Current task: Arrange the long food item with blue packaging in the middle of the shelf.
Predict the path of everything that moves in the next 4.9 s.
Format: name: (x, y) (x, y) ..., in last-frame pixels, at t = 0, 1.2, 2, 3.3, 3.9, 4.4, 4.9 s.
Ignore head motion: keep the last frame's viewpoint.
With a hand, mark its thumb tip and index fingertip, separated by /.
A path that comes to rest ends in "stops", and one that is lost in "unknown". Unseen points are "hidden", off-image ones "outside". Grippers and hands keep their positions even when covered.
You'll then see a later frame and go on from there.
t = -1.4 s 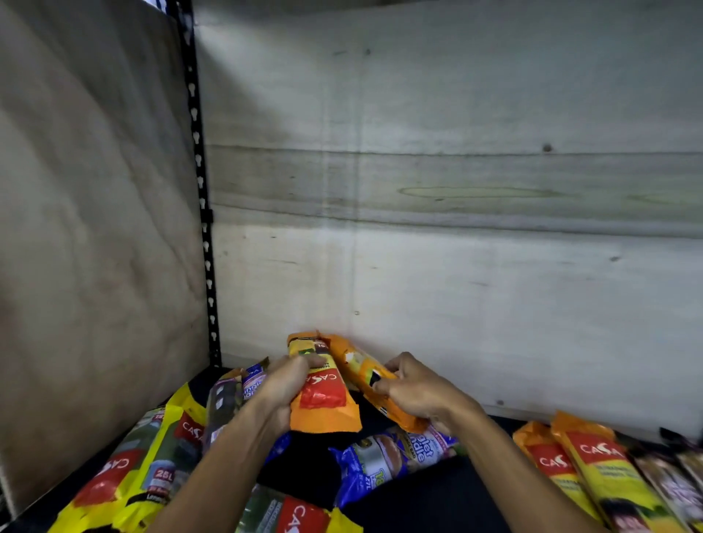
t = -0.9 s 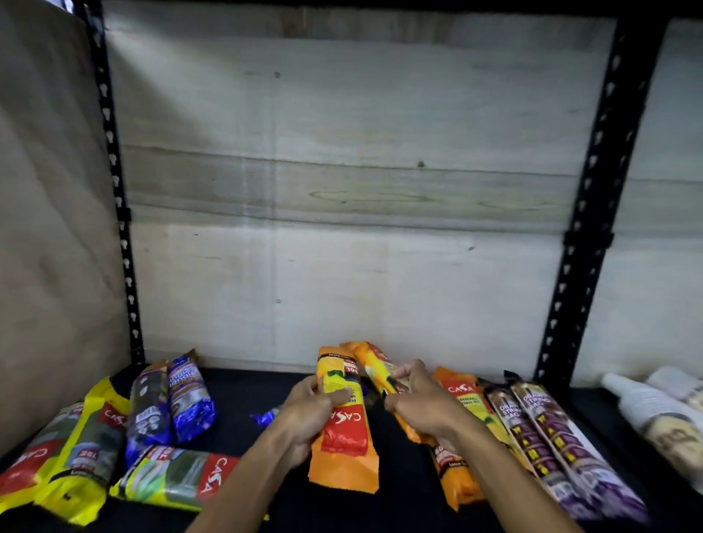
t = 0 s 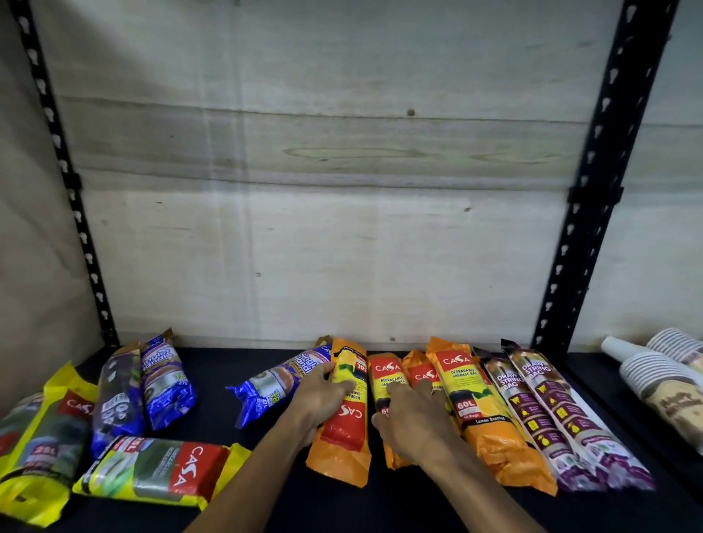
orange garbage bag pack: (344, 409) (354, 422) (349, 338) (416, 397) (424, 401) (425, 406) (422, 400)
left hand: (358, 383)/(339, 366) (368, 444)/(339, 440) (310, 337)/(302, 335) (412, 371)/(397, 355) (409, 378)/(395, 375) (408, 379)/(396, 380) (279, 372)/(280, 371)
right hand: (373, 410)/(390, 387) (331, 366)/(355, 363) (386, 340)/(404, 337) (395, 420)/(432, 394) (462, 399)/(492, 374) (461, 401)/(490, 380) (316, 379)/(322, 384)

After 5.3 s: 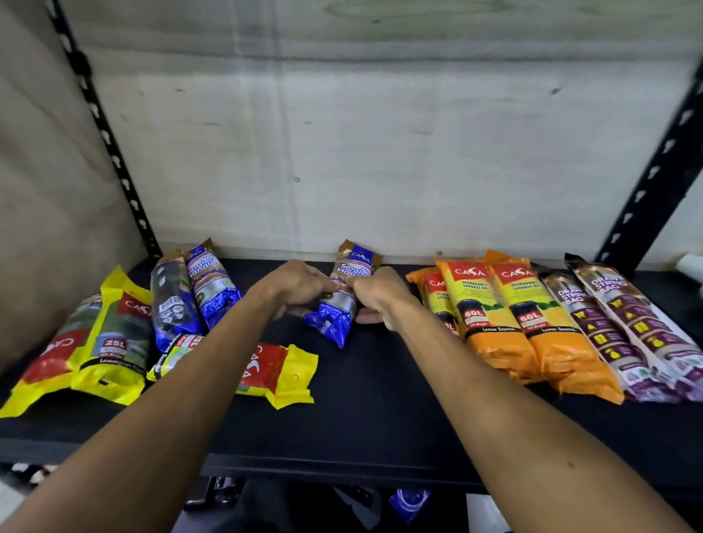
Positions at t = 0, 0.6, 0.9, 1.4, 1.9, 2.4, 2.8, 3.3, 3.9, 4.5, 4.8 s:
long blue pack: (344, 295) (406, 322) (406, 335) (399, 313) stops
long blue pack: (212, 282) (212, 282) (212, 282) (210, 285) (230, 284) (330, 307) (355, 340) stops
long blue pack: (175, 301) (175, 301) (175, 301) (178, 310) (172, 303) (216, 245) (285, 241) (327, 242) (372, 262) (392, 302) (390, 305)
left hand: (341, 285)/(338, 289) (399, 315)/(390, 325) (324, 278)/(314, 296) (196, 272)/(167, 285) (180, 269)/(161, 272) (216, 212)/(185, 198) (273, 210)/(244, 201) (309, 229)/(254, 191) (357, 226)/(362, 233) (375, 266)/(370, 278) (357, 298)/(349, 295)
right hand: (345, 281)/(353, 287) (404, 309)/(422, 296) (373, 281)/(386, 286) (220, 281)/(244, 295) (230, 279)/(249, 286) (347, 312)/(352, 291) (371, 329)/(379, 336) (356, 245)/(352, 270) (372, 272)/(385, 287) (381, 300)/(404, 322) (384, 290)/(399, 294)

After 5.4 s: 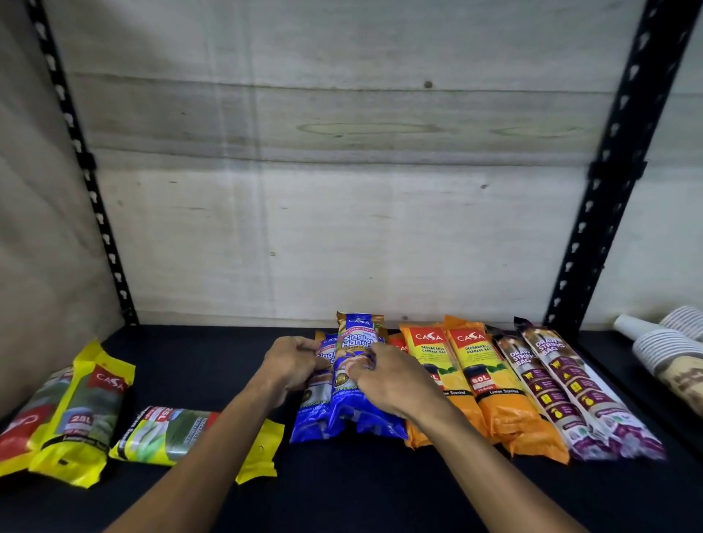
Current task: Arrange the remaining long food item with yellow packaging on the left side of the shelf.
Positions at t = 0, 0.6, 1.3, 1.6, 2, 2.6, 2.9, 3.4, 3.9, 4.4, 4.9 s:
long blue pack: (320, 390) (271, 387) stops
yellow CASA pack: (192, 438) (192, 438) (206, 418) (225, 406) (268, 389) (267, 392) (264, 391) (266, 391) (263, 393) (262, 391) (251, 397)
yellow CASA pack: (85, 415) (85, 415) (85, 415) (85, 415) (85, 415) (53, 421) (71, 412) (200, 374) (192, 392) stops
yellow CASA pack: (31, 420) (31, 420) (31, 420) (31, 420) (31, 420) (31, 420) (31, 420) (31, 420) (23, 430) (51, 408) (162, 355)
left hand: (332, 356)/(320, 352) (251, 381)/(248, 373) (215, 420)/(224, 385) (250, 396)/(235, 389) (288, 373)/(274, 376) (117, 390)/(76, 385) (120, 393)/(91, 382) (237, 367)/(217, 357) (118, 368)/(82, 373) (78, 400)/(33, 412) (165, 376)/(158, 335)
right hand: (344, 359)/(365, 345) (266, 389)/(293, 355) (263, 414)/(238, 374) (262, 370)/(245, 351) (282, 356)/(287, 346) (252, 368)/(273, 353) (254, 370)/(270, 358) (254, 371)/(274, 350) (252, 371)/(271, 352) (252, 372)/(271, 349) (253, 299)/(259, 328)

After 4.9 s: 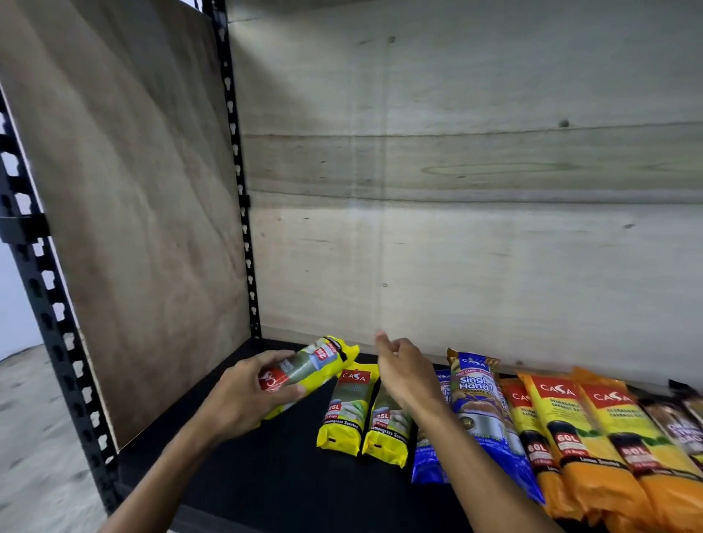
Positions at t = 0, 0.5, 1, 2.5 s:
yellow CASA pack: (302, 371) (352, 368) (377, 378) (373, 390)
left hand: (305, 391)/(296, 352) (336, 363)/(315, 341) (371, 362)/(368, 365) (363, 364)/(359, 372)
right hand: (379, 329)/(380, 357) (372, 361)/(371, 359) (371, 392)/(389, 381) (377, 382)/(386, 392)

